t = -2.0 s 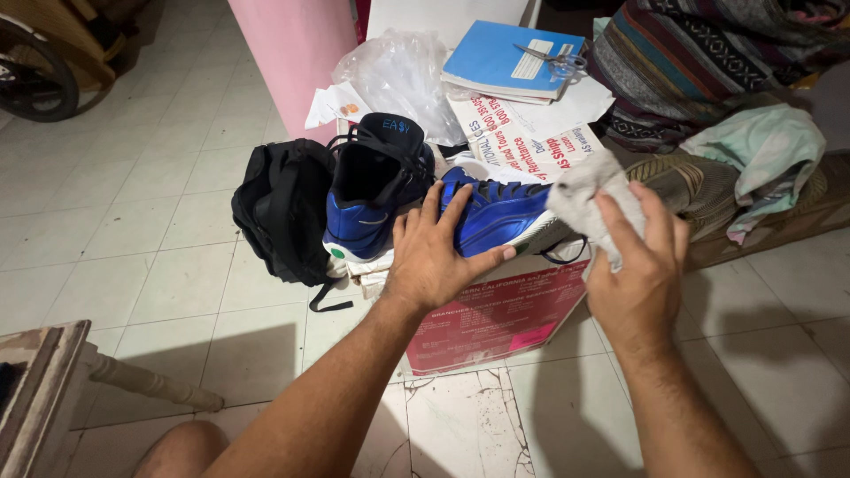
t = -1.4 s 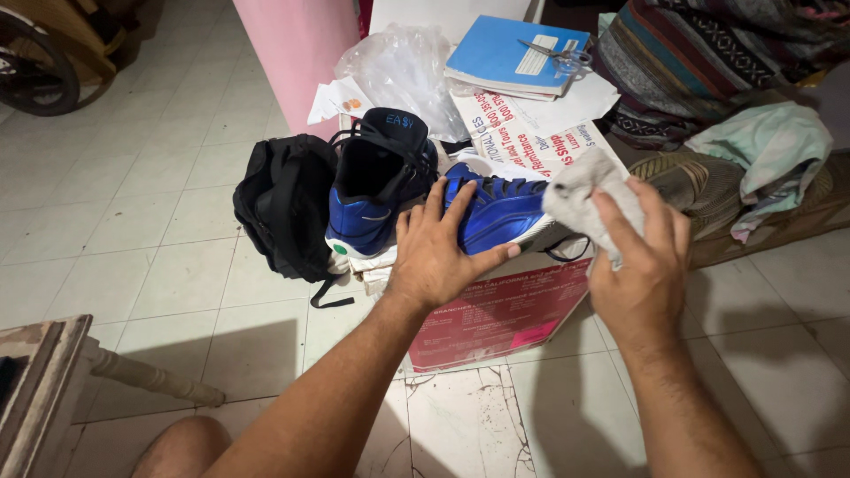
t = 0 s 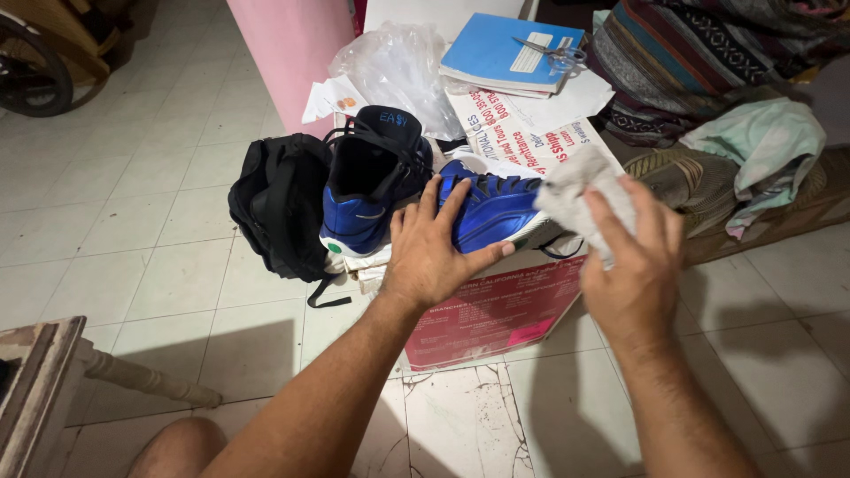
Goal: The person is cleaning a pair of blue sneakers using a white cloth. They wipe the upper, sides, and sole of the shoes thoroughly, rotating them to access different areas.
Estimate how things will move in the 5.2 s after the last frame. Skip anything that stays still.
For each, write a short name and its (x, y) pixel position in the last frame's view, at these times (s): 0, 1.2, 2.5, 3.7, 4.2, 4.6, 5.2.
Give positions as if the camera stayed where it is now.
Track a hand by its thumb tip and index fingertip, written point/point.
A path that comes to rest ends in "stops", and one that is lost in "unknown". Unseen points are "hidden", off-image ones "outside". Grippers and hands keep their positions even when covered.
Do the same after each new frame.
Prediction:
blue sneaker: (501, 210) (481, 203) (512, 207) (476, 221) (470, 218) (591, 146) (559, 158)
white cloth: (582, 194) (523, 215) (591, 191) (635, 191) (628, 195) (684, 198) (662, 164)
left hand: (513, 255)/(463, 181) (503, 254)/(464, 175) (509, 252)/(470, 176) (556, 244)/(554, 180) (561, 242)/(555, 182) (609, 189)/(590, 120) (578, 202)/(562, 105)
right hand: (600, 244)/(587, 191) (551, 259)/(521, 214) (608, 236)/(600, 186) (648, 240)/(642, 184) (641, 247)/(635, 197) (685, 236)/(710, 192) (658, 214)/(697, 157)

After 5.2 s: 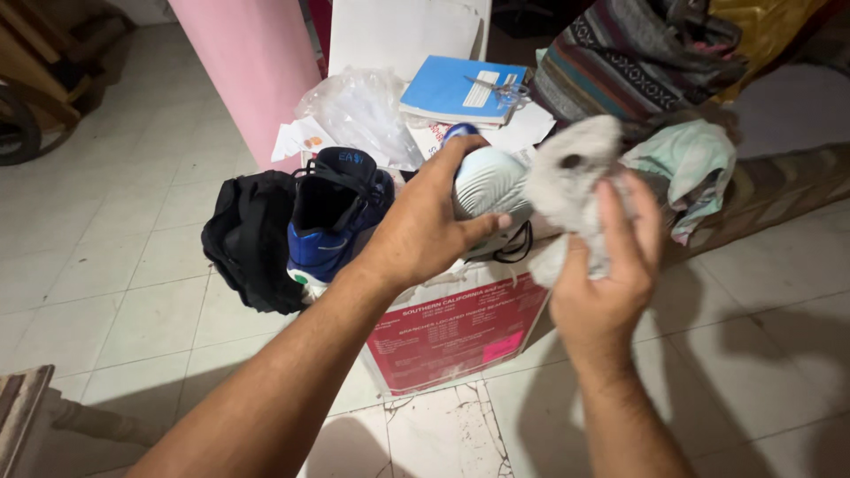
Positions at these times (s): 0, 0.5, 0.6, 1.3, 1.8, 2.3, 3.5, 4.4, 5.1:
blue sneaker: (486, 186) (438, 202) (427, 207) (412, 233) (413, 223) (409, 228) (419, 227) (419, 222) (432, 225)
white cloth: (574, 186) (510, 221) (495, 211) (471, 230) (452, 234) (447, 235) (464, 230) (447, 235) (508, 212)
left hand: (506, 223)/(484, 141) (444, 225)/(426, 155) (429, 233)/(409, 167) (384, 281)/(360, 237) (378, 284)/(380, 220) stops
right hand: (579, 229)/(599, 178) (518, 248)/(529, 201) (512, 251)/(516, 205) (492, 274)/(480, 226) (478, 279)/(458, 233) (469, 278)/(454, 230) (490, 280)/(470, 231) (463, 280)/(453, 234) (523, 252)/(517, 208)

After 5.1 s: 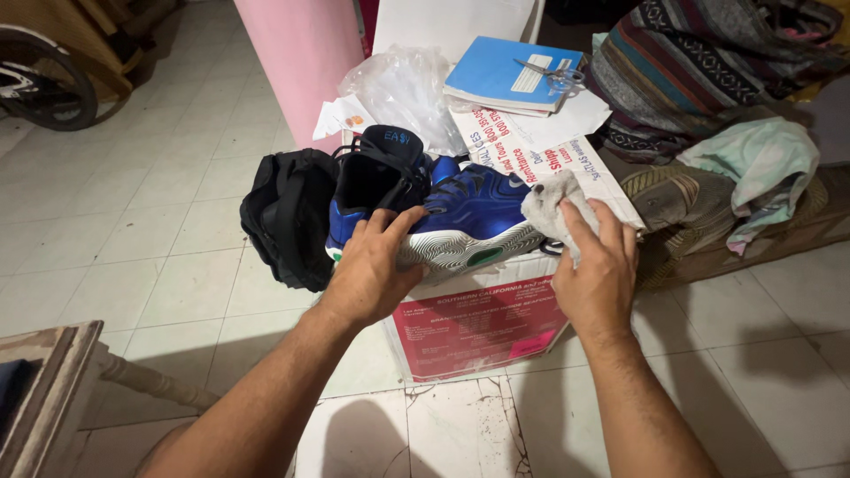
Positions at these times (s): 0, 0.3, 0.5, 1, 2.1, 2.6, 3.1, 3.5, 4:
blue sneaker: (475, 215) (469, 215) (462, 212) (472, 216) (470, 214) (478, 212) (478, 213) (465, 201) (460, 207)
white cloth: (554, 207) (514, 215) (501, 220) (534, 211) (515, 215) (554, 203) (553, 203) (480, 220) (485, 222)
right hand: (566, 250)/(565, 203) (531, 267)/(520, 220) (525, 270)/(506, 223) (548, 260)/(539, 213) (539, 266)/(524, 215) (566, 249)/(563, 205) (567, 246)/(563, 201) (498, 270)/(490, 220) (509, 268)/(495, 219)

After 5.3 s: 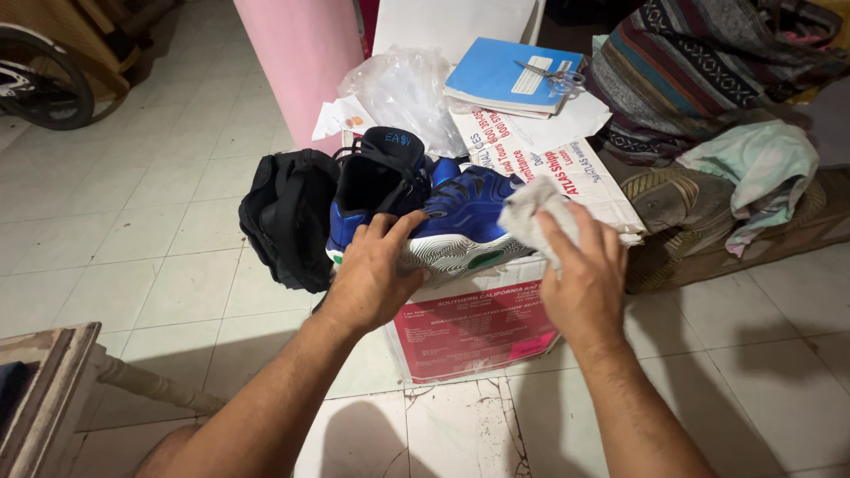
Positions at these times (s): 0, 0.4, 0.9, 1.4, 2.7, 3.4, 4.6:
white cloth: (534, 212) (515, 218) (546, 212) (565, 206) (501, 212) (546, 203) (557, 207)
right hand: (553, 264)/(540, 214) (546, 271)/(522, 220) (567, 262)/(554, 215) (573, 254)/(572, 207) (529, 257)/(505, 219) (563, 258)/(549, 214) (568, 249)/(564, 205)

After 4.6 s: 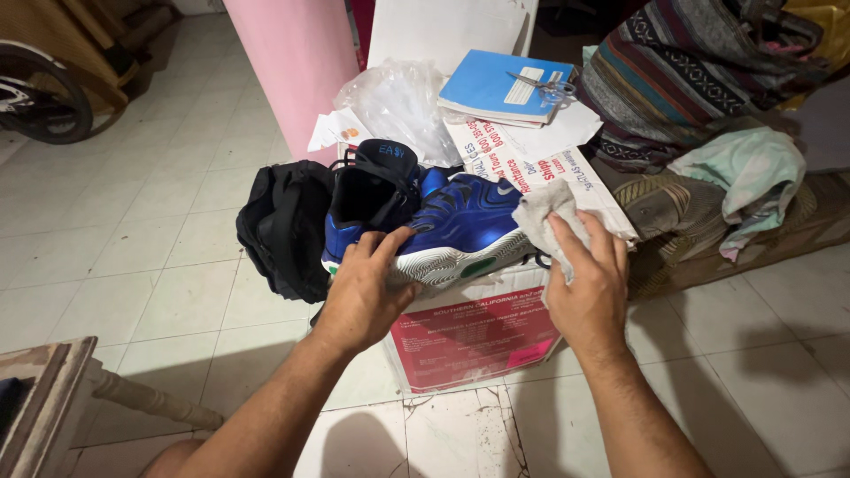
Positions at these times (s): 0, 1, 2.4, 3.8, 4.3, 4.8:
blue sneaker: (465, 226) (459, 227) (466, 227) (465, 224) (477, 238) (537, 239)
white cloth: (546, 218) (501, 231) (556, 225) (598, 221) (606, 237) (606, 237)
left hand: (414, 291)/(409, 228) (414, 293)/(406, 231) (412, 295)/(400, 235) (412, 296)/(400, 236) (410, 316)/(407, 267) (462, 315)/(438, 233)
right hand: (558, 259)/(553, 217) (532, 282)/(506, 234) (567, 260)/(567, 218) (594, 235)/(605, 211) (559, 240)/(565, 220) (601, 281)/(607, 226)

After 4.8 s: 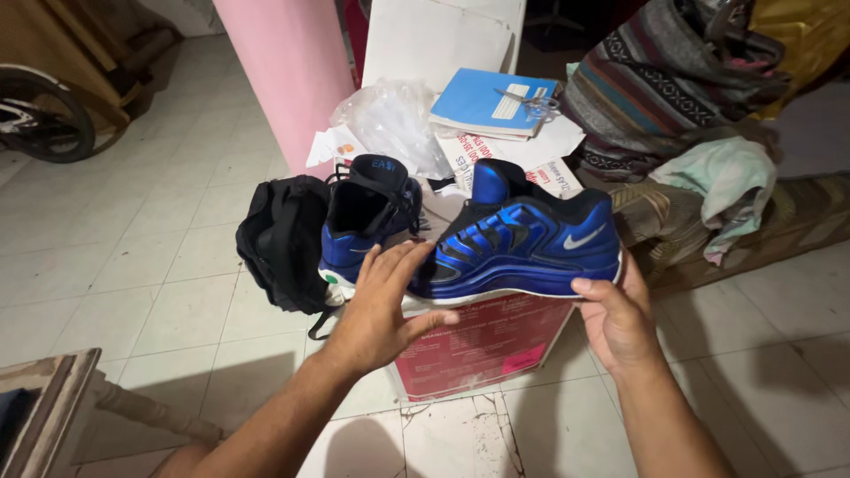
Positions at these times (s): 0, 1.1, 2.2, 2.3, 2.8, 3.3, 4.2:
blue sneaker: (521, 244) (466, 258) (455, 275) stops
left hand: (451, 317)/(428, 240) (442, 241)/(428, 238) (435, 264)/(426, 238) (428, 261)/(425, 234) (426, 269)/(426, 237) (430, 301)/(438, 245) (435, 260)/(439, 235)
right hand: (583, 283)/(587, 232) (494, 301)/(500, 296) (483, 270)/(494, 268) (484, 268)/(493, 258) (483, 274)/(479, 240) (481, 281)/(484, 257) (478, 269)/(485, 252)

